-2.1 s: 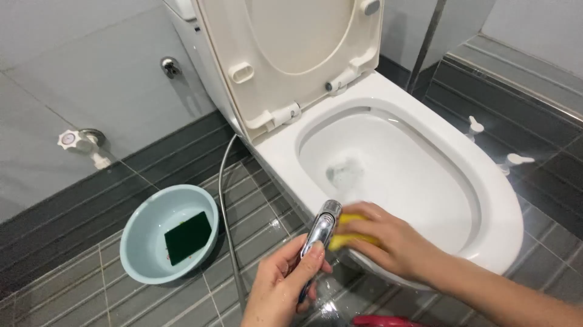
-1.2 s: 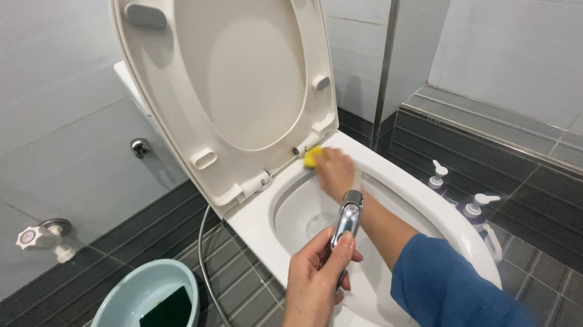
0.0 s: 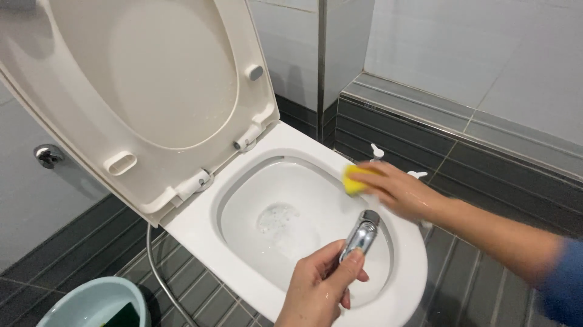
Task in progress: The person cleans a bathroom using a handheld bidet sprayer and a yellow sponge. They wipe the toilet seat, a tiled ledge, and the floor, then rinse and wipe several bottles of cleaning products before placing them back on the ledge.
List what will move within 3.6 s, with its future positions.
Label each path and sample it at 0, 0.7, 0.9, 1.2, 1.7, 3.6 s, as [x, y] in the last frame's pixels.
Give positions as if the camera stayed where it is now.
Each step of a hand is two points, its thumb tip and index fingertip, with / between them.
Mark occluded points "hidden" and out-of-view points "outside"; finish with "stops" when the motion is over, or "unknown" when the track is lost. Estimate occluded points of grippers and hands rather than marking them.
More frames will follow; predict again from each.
yellow sponge: [355, 179] [401, 233] [408, 287] [393, 227] outside [446, 103]
chrome handheld bidet sprayer: [359, 241] [379, 291] [388, 316] outside [251, 323] [516, 148]
left hand: [359, 248]/[363, 274] [379, 300]/[381, 323] [387, 325]/outside outside outside [518, 153]/[524, 157]
right hand: [368, 192]/[348, 176] [417, 251]/[391, 228] [428, 311]/[401, 286] [406, 242]/[386, 222] outside [449, 113]/[444, 102]

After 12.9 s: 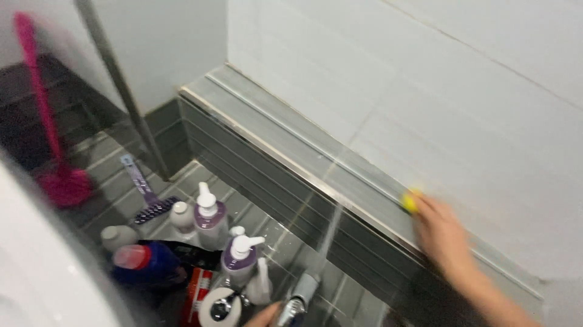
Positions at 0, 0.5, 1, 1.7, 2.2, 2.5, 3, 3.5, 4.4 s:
yellow sponge: [411, 201] [446, 226] [515, 291] [513, 264] [513, 285] [493, 252] [507, 258] [481, 232] [410, 221]
chrome handheld bidet sprayer: [295, 307] outside outside outside outside outside outside outside [297, 310]
left hand: [286, 324]/[290, 299] outside/[295, 318] outside outside outside outside/[330, 323] outside outside outside/[289, 299]
right hand: [415, 215]/[409, 196] [449, 241]/[446, 221] [507, 308]/[508, 315] [513, 291]/[516, 281] [525, 303]/[525, 298] [499, 269]/[496, 268] [516, 272]/[515, 258] [495, 245]/[498, 234] [400, 223]/[408, 211]

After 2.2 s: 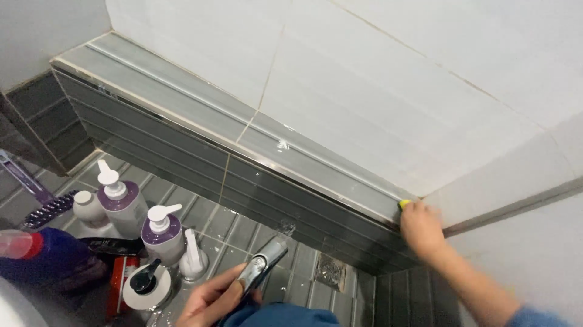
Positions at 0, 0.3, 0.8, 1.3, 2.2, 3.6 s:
yellow sponge: [404, 204] [386, 181] [394, 181] [374, 165] [320, 165] hidden
chrome handheld bidet sprayer: [258, 267] [250, 258] [252, 286] [243, 275] [219, 249] [195, 241]
left hand: [241, 286]/[262, 267] [236, 275]/[252, 254] [228, 298]/[249, 275] [233, 282]/[249, 271] [212, 267]/[212, 244] [197, 247]/[196, 240]
right hand: [411, 215]/[412, 211] [391, 192]/[390, 193] [400, 190]/[399, 180] [384, 173]/[385, 164] [311, 168]/[317, 158] [135, 170]/[139, 169]

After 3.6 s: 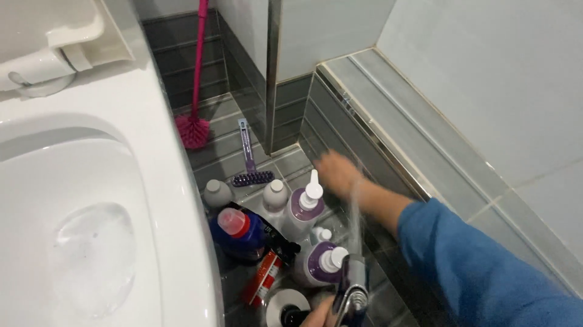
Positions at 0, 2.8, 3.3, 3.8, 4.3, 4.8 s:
yellow sponge: hidden [455, 139] [345, 79] [347, 109] [414, 192] [334, 75]
chrome handheld bidet sprayer: [351, 298] [352, 264] [335, 253] [360, 281] [359, 288] [368, 283]
left hand: [353, 311]/[350, 294] [344, 292]/[341, 253] [331, 278]/[333, 245] [354, 310]/[345, 266] [355, 324]/[353, 275] [361, 314]/[367, 281]
right hand: [320, 179]/[323, 179] [453, 153]/[455, 149] [356, 94]/[347, 83] [357, 124]/[339, 111] [427, 208]/[399, 188] [344, 87]/[335, 72]

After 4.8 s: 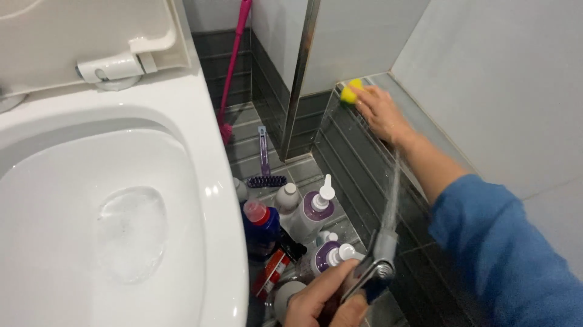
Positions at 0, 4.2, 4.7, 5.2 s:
yellow sponge: [352, 92] outside [409, 73] [397, 127]
chrome handheld bidet sprayer: [374, 271] hidden hidden [354, 277]
right hand: [360, 103]/[352, 89] [483, 22]/outside [420, 78]/[410, 75] [397, 138]/[390, 121]

